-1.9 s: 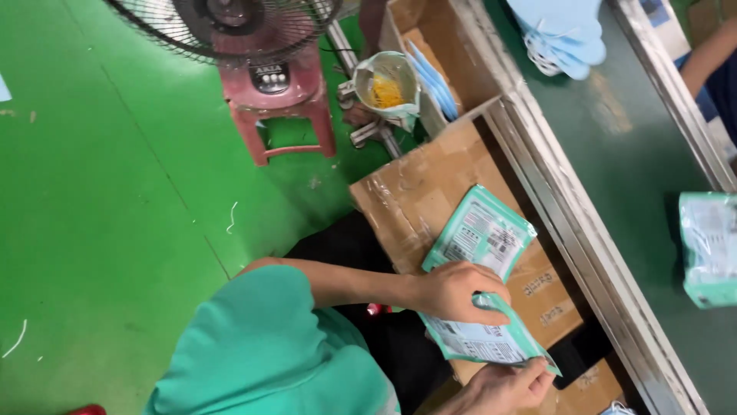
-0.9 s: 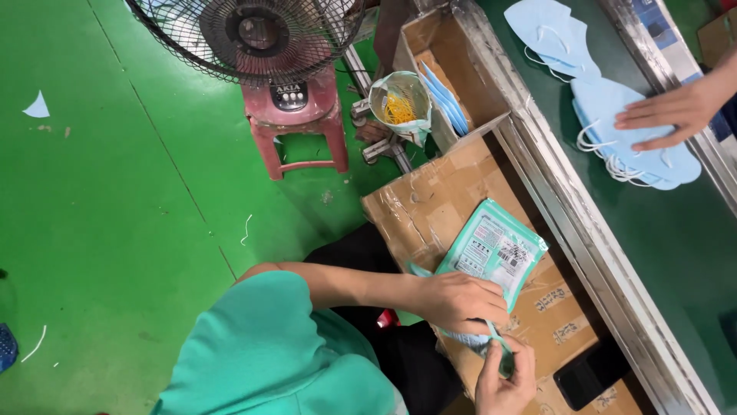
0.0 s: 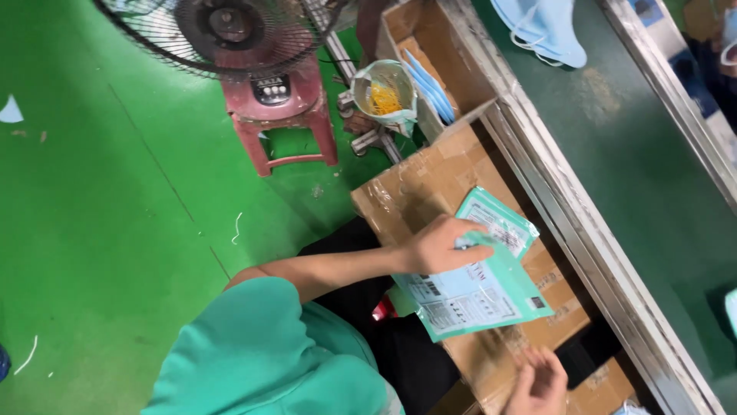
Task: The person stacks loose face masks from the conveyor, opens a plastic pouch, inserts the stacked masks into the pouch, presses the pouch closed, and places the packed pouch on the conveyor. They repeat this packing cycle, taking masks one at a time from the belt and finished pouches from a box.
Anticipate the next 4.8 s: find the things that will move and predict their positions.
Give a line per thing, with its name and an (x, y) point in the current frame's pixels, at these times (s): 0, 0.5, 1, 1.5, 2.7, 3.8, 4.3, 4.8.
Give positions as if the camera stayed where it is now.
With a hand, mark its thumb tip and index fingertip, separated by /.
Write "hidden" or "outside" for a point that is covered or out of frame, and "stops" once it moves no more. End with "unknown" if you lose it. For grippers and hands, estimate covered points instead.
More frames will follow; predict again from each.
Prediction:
green plastic mask pouch: (472, 290) outside outside outside outside outside outside hidden
stack of blue face masks: (544, 28) (544, 28) (544, 28) (544, 28) (544, 28) (593, 59) (529, 324) (518, 305)
left hand: (487, 254)/(491, 244) (467, 239)/(477, 210) (446, 248)/(454, 204) (444, 263)/(445, 215) (442, 259)/(446, 218) (605, 94)/(639, 67) (528, 326)/(563, 335) (483, 303)/(516, 277)
right hand: (524, 360)/(537, 353) outside (490, 270)/(516, 263) (493, 289)/(516, 277) (499, 292)/(516, 281) (505, 271)/(519, 263) (516, 325)/(552, 326) (494, 312)/(570, 329)

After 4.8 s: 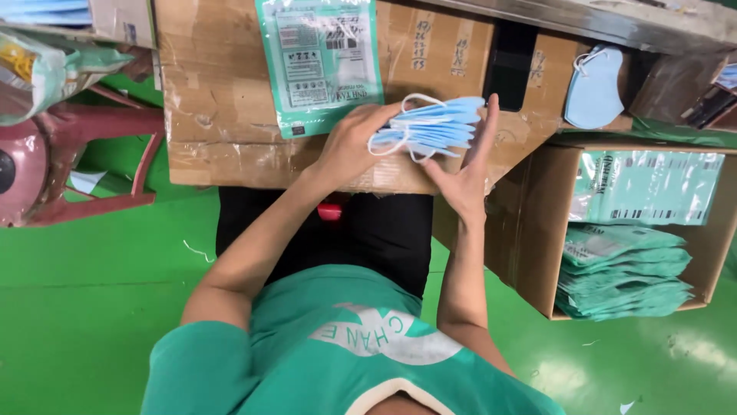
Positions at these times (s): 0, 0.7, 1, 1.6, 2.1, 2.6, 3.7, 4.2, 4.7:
stack of blue face masks: (430, 127) (425, 153) (449, 132) (374, 152) (387, 147) (385, 112) hidden hidden hidden
green plastic mask pouch: (322, 63) (322, 63) (322, 63) (332, 70) (372, 83) (382, 84) (386, 177) (375, 180) (373, 187)
left hand: (404, 156)/(404, 103) (407, 169)/(400, 110) (377, 146)/(378, 119) (349, 128)/(352, 119) (348, 129)/(331, 102) (373, 144)/(373, 131) (371, 143)/(372, 139) (379, 163)/(380, 160) (384, 185)/(393, 174)
right hand: (414, 162)/(487, 98) (409, 174)/(449, 125) (466, 148)/(475, 131) (387, 142)/(389, 136) (402, 142)/(415, 120) (397, 153)/(390, 142) (446, 146)/(446, 145) (412, 176)/(420, 164) (402, 189)/(403, 174)

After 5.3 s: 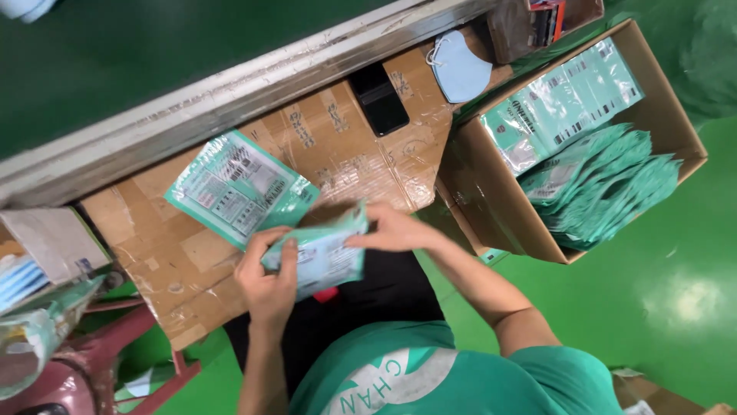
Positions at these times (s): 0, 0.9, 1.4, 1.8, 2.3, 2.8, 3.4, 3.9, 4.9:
green plastic mask pouch: (320, 254) (337, 48) outside stops
stack of blue face masks: (25, 8) (25, 8) (25, 8) (25, 8) (25, 8) (25, 8) (25, 8) (25, 8) (356, 219)
left hand: (286, 242)/(278, 232) (486, 376)/(494, 369) unknown
right hand: (357, 227)/(348, 206) (338, 177)/(332, 175) (327, 185)/(321, 183) (334, 186)/(328, 185) (346, 182)/(343, 178) (315, 214)/(305, 181) (317, 201)/(313, 166) (330, 187)/(325, 161) (363, 188)/(370, 152)

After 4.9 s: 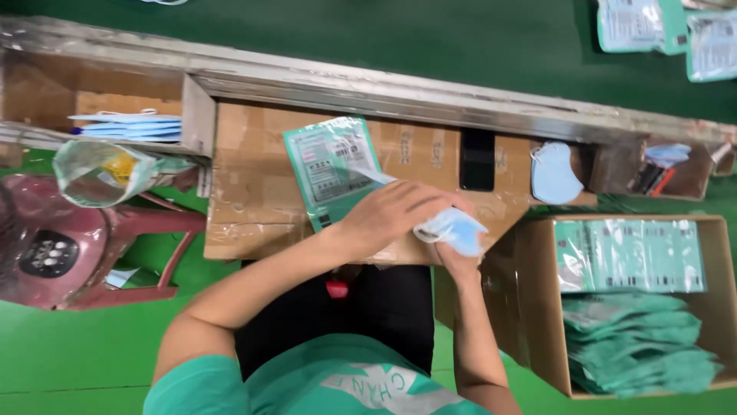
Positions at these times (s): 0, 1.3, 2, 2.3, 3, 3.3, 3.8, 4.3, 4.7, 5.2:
stack of blue face masks: (443, 225) (429, 196) (428, 203) (373, 199) (375, 194) (379, 196) (360, 210) (369, 197) (380, 187) (401, 150)
green plastic mask pouch: (336, 169) (336, 169) (336, 169) (336, 169) (330, 175) (331, 168) (326, 167) (378, 163) (384, 166) (390, 167)
left hand: (420, 225)/(447, 200) (418, 251)/(405, 194) (346, 212)/(348, 202) (339, 205)/(346, 194) (339, 211)/(347, 202) (337, 211)/(345, 202) (348, 214)/(350, 204) (365, 220)/(357, 208) (376, 216)/(371, 204) (406, 252)/(410, 247)
right hand: (429, 220)/(453, 194) (412, 240)/(457, 200) (451, 235)/(454, 227) (396, 216)/(400, 199) (417, 206)/(407, 193) (415, 205)/(404, 193) (381, 218)/(379, 208) (401, 213)/(406, 204) (406, 213)/(411, 205) (406, 220)/(401, 212)

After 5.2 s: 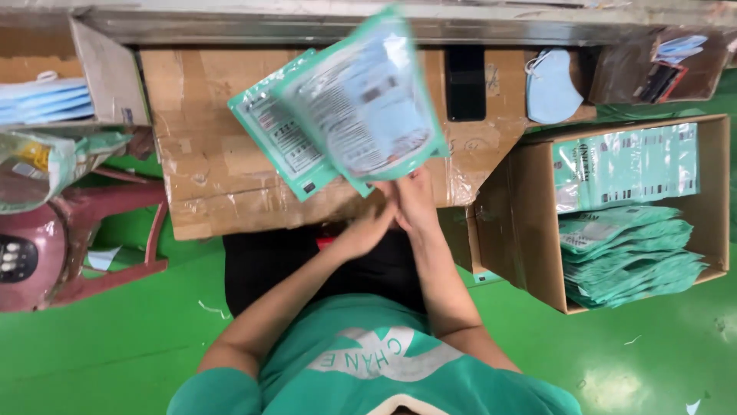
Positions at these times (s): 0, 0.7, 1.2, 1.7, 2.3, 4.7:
green plastic mask pouch: (366, 101) (444, 158) (442, 192) (458, 214) (452, 214) outside
left hand: (395, 198)/(398, 190) (314, 155)/(317, 144) (329, 167)/(326, 152) (337, 181)/(340, 180) (342, 186)/(346, 178) outside
right hand: (391, 162)/(385, 152) (410, 154)/(413, 144) (393, 163)/(396, 161) (374, 205)/(379, 197) (367, 209)/(376, 199) (371, 139)/(372, 117)

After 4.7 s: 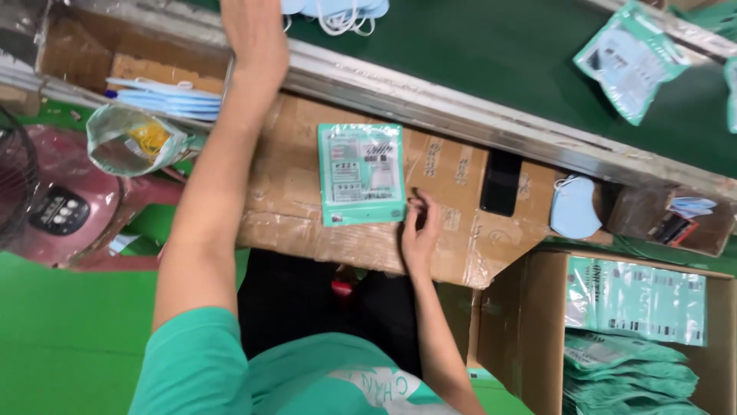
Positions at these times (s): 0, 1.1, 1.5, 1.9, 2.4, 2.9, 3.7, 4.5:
stack of blue face masks: (334, 12) (463, 238) (438, 238) (432, 242) (426, 224) (399, 230) (428, 215) hidden
green plastic mask pouch: (362, 173) (362, 173) (362, 173) (362, 173) (363, 166) (370, 170) (416, 178) (408, 220)
left hand: (268, 2)/outside (439, 245)/(457, 208) (420, 260)/(416, 188) (417, 243)/(416, 202) (368, 217)/(373, 210) (378, 203)/(385, 195) (407, 227)/(405, 219) (410, 222)/(416, 186)
right hand: (413, 208)/(419, 191) (461, 248)/(469, 233) (426, 243)/(473, 212) (423, 251)/(438, 228) (448, 220)/(457, 204) (414, 219)/(410, 212) (442, 217)/(476, 207) (432, 241)/(443, 234)

